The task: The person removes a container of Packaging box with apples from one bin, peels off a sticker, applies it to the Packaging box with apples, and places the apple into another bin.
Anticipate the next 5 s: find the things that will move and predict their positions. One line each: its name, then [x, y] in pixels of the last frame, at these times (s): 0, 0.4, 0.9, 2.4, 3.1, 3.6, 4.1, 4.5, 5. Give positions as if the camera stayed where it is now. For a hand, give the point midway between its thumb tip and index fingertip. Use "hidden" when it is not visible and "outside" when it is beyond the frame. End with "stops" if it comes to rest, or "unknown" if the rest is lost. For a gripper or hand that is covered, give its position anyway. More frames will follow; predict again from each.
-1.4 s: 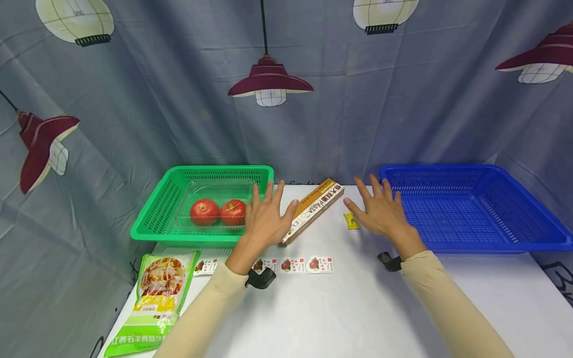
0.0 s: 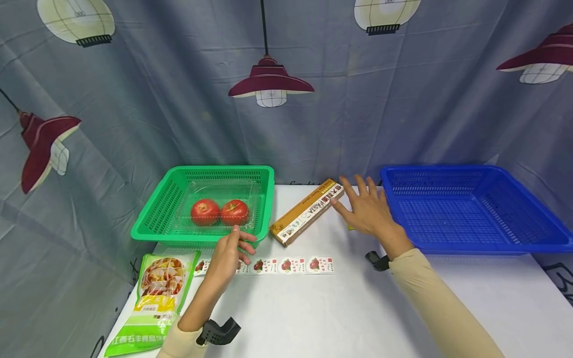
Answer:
left hand: [251, 234] [244, 245] [237, 244] stops
right hand: [342, 189] [335, 189] [315, 190] [258, 195] [245, 193] [241, 192] [238, 190] stops

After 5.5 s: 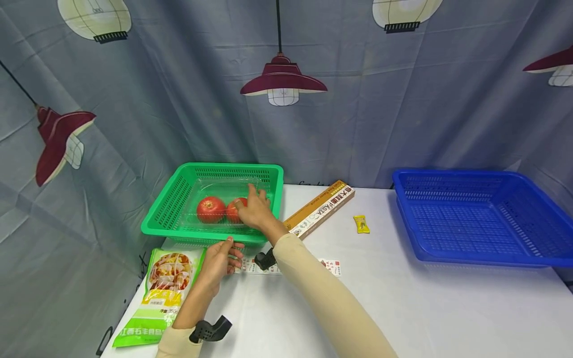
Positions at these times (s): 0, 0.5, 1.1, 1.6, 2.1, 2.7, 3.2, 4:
clear plastic box with two apples: [225, 203] [225, 202] [223, 204] [222, 203] [223, 199] [217, 196] [215, 194] [229, 194]
right hand: [247, 190] [250, 192] [249, 196] [249, 197] [251, 196] [247, 191] [249, 186] [269, 185]

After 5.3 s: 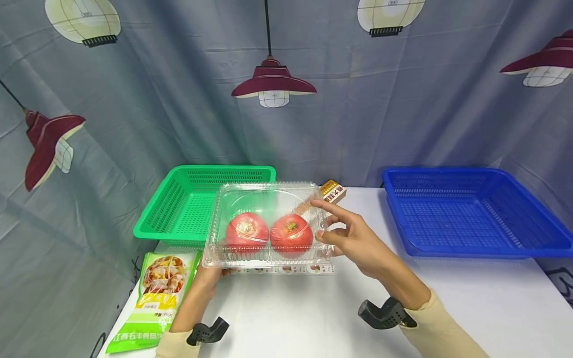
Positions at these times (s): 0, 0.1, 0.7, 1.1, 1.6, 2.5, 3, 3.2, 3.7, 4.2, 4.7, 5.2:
clear plastic box with two apples: [268, 225] [273, 230] [296, 253] [306, 277] [312, 296] [316, 298] stops
right hand: [320, 219] [325, 224] [348, 250] [359, 273] [363, 294] stops

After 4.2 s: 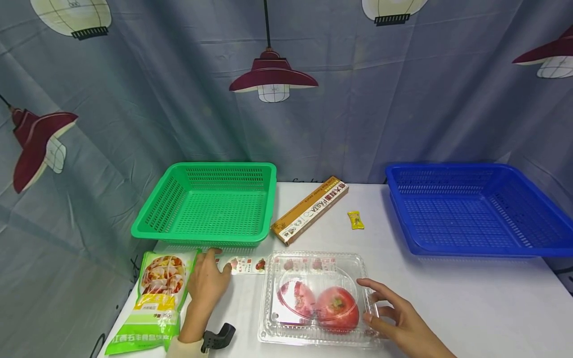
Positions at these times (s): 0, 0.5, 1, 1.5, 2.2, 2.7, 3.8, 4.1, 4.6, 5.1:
strip of fruit stickers: [264, 265] [265, 265] [271, 265] [278, 265] [279, 265] [278, 265] [270, 246] [281, 237] [310, 235] [324, 212]
left hand: [229, 258] [231, 258] [237, 259] [240, 259] [248, 262] [246, 265] [245, 252] [256, 240] [297, 225] [332, 192]
right hand: [367, 299] [366, 299] [367, 299] [366, 299] [366, 299] [367, 299] [380, 284] [380, 268] [337, 241] [332, 215]

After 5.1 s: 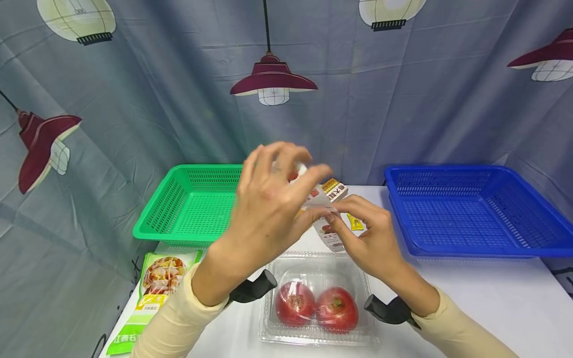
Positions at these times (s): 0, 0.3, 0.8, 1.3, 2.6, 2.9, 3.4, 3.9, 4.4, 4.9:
strip of fruit stickers: [322, 211] [327, 197] [308, 195] [311, 208] [324, 206] [313, 202] [306, 194] [316, 197] [312, 195] [290, 212]
single fruit sticker: hidden [316, 157] [313, 154] [332, 172] [330, 181] [324, 179] [341, 167] [352, 170] [352, 174] [341, 188]
left hand: [330, 191] [311, 157] [314, 163] [332, 175] [325, 165] [314, 161] [295, 152] [309, 162] [292, 171] [257, 193]
right hand: [331, 215] [336, 209] [333, 195] [344, 149] [343, 162] [343, 162] [365, 157] [378, 160] [375, 166] [358, 184]

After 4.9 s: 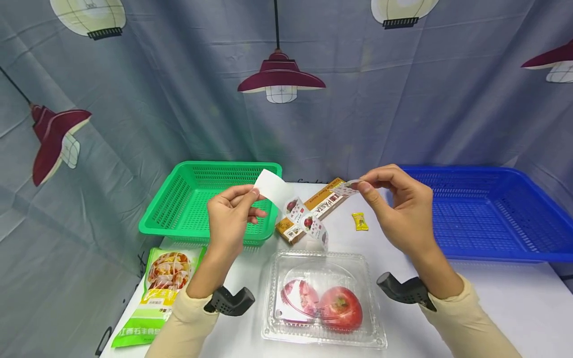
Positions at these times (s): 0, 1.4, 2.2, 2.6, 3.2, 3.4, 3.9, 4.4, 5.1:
strip of fruit stickers: [296, 210] [272, 243] [269, 248] [272, 246] [280, 246] [289, 242] [327, 220] [370, 199] [315, 235]
single fruit sticker: [349, 187] [346, 207] [346, 212] [345, 213] [347, 215] [348, 215] [371, 206] [410, 197] [391, 205]
left hand: [264, 190] [223, 253] [222, 270] [231, 269] [241, 264] [252, 250] [306, 202] [337, 174] [267, 227]
right hand: [367, 183] [363, 204] [363, 208] [361, 209] [363, 212] [365, 211] [393, 201] [438, 193] [415, 200]

